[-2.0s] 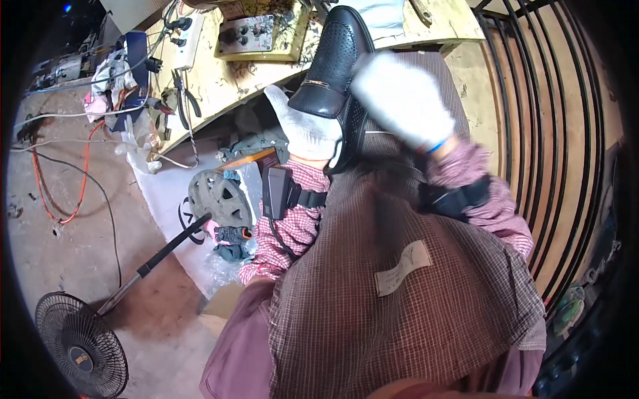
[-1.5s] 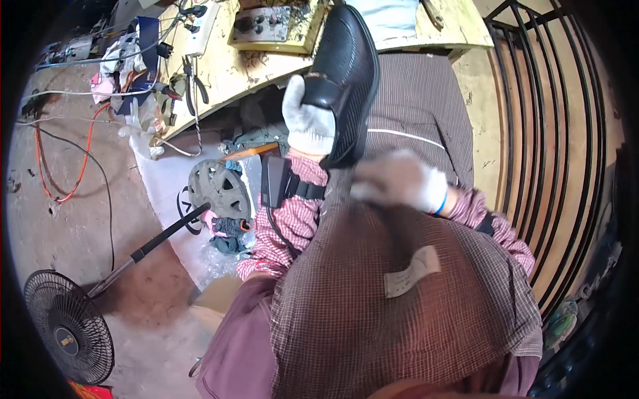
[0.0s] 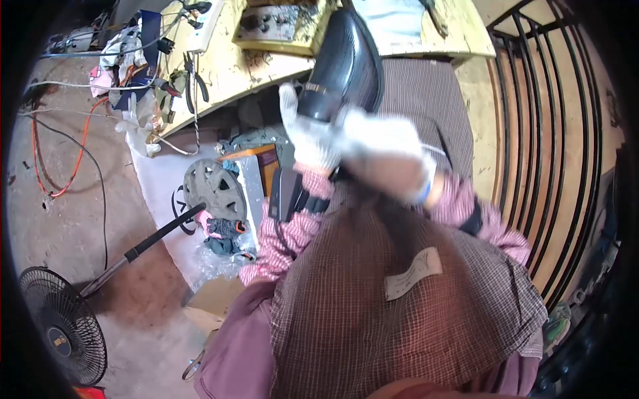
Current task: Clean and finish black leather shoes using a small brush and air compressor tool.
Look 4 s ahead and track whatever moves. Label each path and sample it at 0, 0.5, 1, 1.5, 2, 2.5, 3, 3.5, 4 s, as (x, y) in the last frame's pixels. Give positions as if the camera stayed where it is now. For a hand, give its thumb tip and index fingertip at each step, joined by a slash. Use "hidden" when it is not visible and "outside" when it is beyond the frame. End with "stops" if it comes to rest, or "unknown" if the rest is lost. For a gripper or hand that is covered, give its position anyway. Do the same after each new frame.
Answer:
black leather loafer with metal buckle: (344, 75) (220, 40) (246, 37) (260, 95) (237, 87) (297, 104) (296, 88) (266, 41) (296, 89)
metal air spray gun with blue hose: outside outside outside outside outside outside outside (357, 1) (382, 10)
left hand: (276, 86)/(312, 69) (164, 83)/(184, 50) (200, 114)/(221, 79) (281, 118)/(283, 108) (271, 122)/(257, 137) (331, 139)/(304, 155) (321, 132)/(299, 133) (299, 94)/(270, 105) (303, 150)/(299, 139)
right hand: (349, 154)/(347, 140) (440, 28)/(431, 3) (314, 128)/(300, 81) (396, 46)/(403, 11) (357, 16)/(357, 8) (422, 63)/(393, 59) (391, 10)/outside (359, 22)/(358, 14) (377, 49)/(365, 35)

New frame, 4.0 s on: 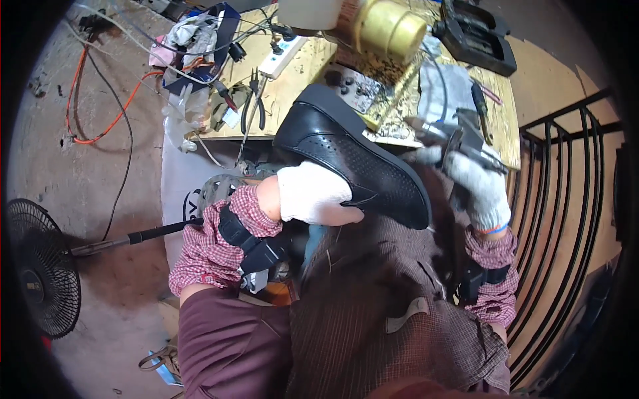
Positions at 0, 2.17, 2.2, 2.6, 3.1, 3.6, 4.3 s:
black leather loafer with metal buckle: (354, 160) (330, 152) (331, 152) (379, 174) (376, 167) (358, 162) (313, 103)
metal air spray gun with blue hose: (459, 142) (424, 95) (421, 92) (419, 93) stops
left hand: (345, 214)/(342, 203) (291, 185)/(307, 163) (293, 187)/(306, 164) (344, 190)/(355, 180) (353, 193)/(357, 179) (341, 203)/(351, 182) (258, 113)/(286, 108)
right hand: (438, 159)/(430, 141) (424, 115)/(424, 105) (421, 115)/(422, 103) (500, 127)/(505, 115) (458, 140)/(469, 115) (488, 131)/(490, 132) (484, 211)/(496, 184)

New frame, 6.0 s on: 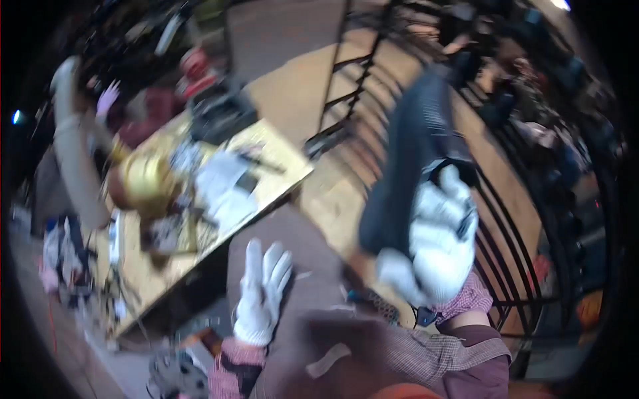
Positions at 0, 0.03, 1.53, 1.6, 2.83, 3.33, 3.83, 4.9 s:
black leather loafer with metal buckle: (414, 165) (365, 185) hidden hidden hidden hidden hidden hidden
black leather loafer with metal buckle: hidden hidden (152, 251) (147, 245) (247, 286) (245, 241) (243, 233) (255, 249)
left hand: (236, 272)/(259, 240) (234, 272)/(257, 242) (148, 252)/(162, 232) (143, 248)/(156, 226) (209, 287)/(251, 281) (188, 286)/(217, 267) (210, 251)/(245, 224) (222, 254)/(271, 227)
right hand: (395, 245)/(405, 226) (357, 277)/(363, 249) (322, 249)/(318, 236) (325, 249)/(320, 236) (266, 176)/(259, 171) (292, 166)/(285, 155) (247, 257)/(242, 248) (276, 257)/(269, 249)

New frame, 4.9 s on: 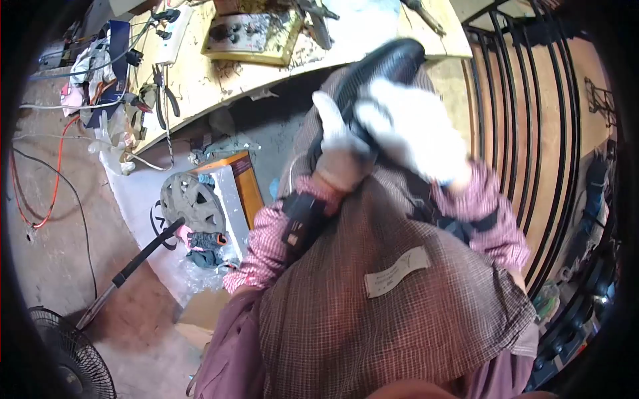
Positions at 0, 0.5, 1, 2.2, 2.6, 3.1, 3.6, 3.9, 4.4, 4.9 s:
black leather loafer with metal buckle: (357, 98) (369, 102) (378, 109) (361, 96) (356, 91) (351, 89) (357, 87) (355, 89) (329, 85) (256, 82)
small dark polishing pad: hidden (405, 78) hidden (403, 79) hidden hidden hidden hidden hidden (395, 13)
left hand: (312, 88)/(387, 80) (328, 90)/(389, 91) (319, 97)/(388, 97) (287, 89)/(360, 77) (276, 91)/(351, 76) (275, 90)/(348, 78) (285, 87)/(356, 80) (277, 88)/(352, 75) (254, 99)/(321, 76) (163, 72)/(240, 56)
right hand: (384, 121)/(378, 107) (412, 115)/(406, 99) (401, 173)/(392, 154) (402, 106)/(402, 87) (383, 111)/(387, 104) (371, 143)/(373, 129) (371, 117)/(373, 106) (377, 121)/(379, 101) (422, 22)/(418, 3) (430, 87)/(425, 53)

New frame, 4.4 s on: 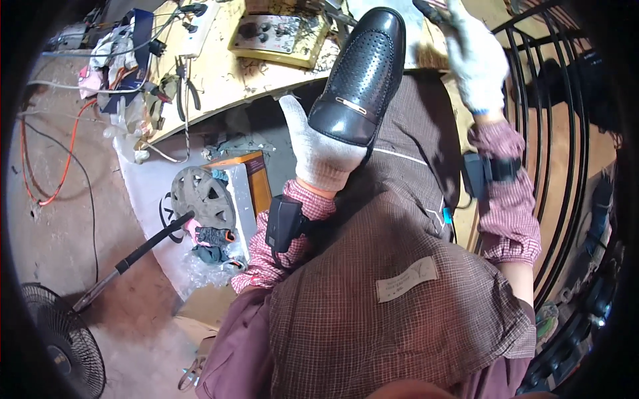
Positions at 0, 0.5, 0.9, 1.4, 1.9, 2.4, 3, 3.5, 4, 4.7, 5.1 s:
black leather loafer with metal buckle: (357, 90) (289, 78) (271, 57) (292, 92) (327, 108) (236, 98) (271, 80) (306, 105) (303, 106) (257, 103) (252, 100)
metal air spray gun with blue hose: (337, 18) (337, 18) (337, 18) (337, 18) (337, 18) (337, 18) (362, 21) (391, 102) (389, 103) (414, 116) (411, 83)
left hand: (285, 95)/(350, 81) (199, 57)/(275, 52) (178, 34)/(254, 31) (222, 115)/(283, 81) (318, 157)/(311, 127) (263, 133)/(270, 116) (294, 140)/(287, 120) (328, 163)/(316, 162) (314, 177)/(325, 166) (246, 143)/(260, 128) (197, 129)/(245, 100)
right hand: (446, 38)/(444, 20) (450, 100)/(448, 67) (450, 142)/(453, 112) (364, 224)/(339, 200) (441, 13)/outside (423, 41)/(431, 7) (366, 37)/(364, 29) (383, 130)/(372, 97) (382, 139)/(377, 107) (400, 138)/(397, 126) (401, 98)/(392, 80)

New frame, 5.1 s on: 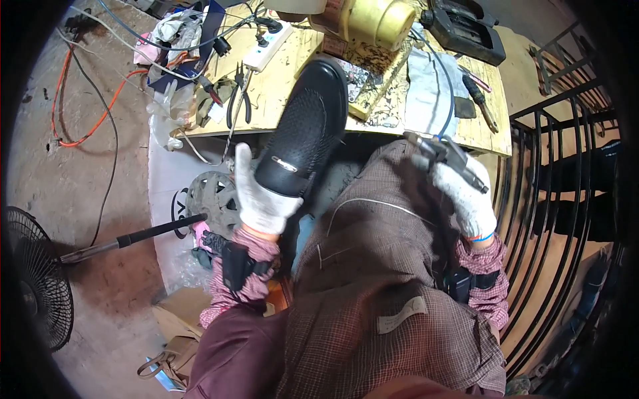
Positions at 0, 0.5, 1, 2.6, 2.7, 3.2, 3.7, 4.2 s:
black leather loafer with metal buckle: (302, 135) (342, 148) (296, 107) (297, 111) (290, 109) (300, 128) (577, 238) hidden
metal air spray gun with blue hose: (447, 160) (430, 120) (421, 120) (376, 190) (366, 183) hidden hidden hidden
left hand: (243, 145)/(294, 133) (307, 159)/(329, 149) (252, 110)/(281, 91) (236, 106)/(254, 82) (243, 105)/(256, 84) (278, 149)/(299, 143) (463, 241)/(516, 222) (449, 187)/(495, 182)
right hand: (434, 170)/(430, 150) (415, 137)/(419, 130) (417, 141)/(415, 118) (373, 200)/(372, 185) (374, 183)/(371, 171) (413, 154)/(415, 126) (492, 324)/(507, 327) unknown

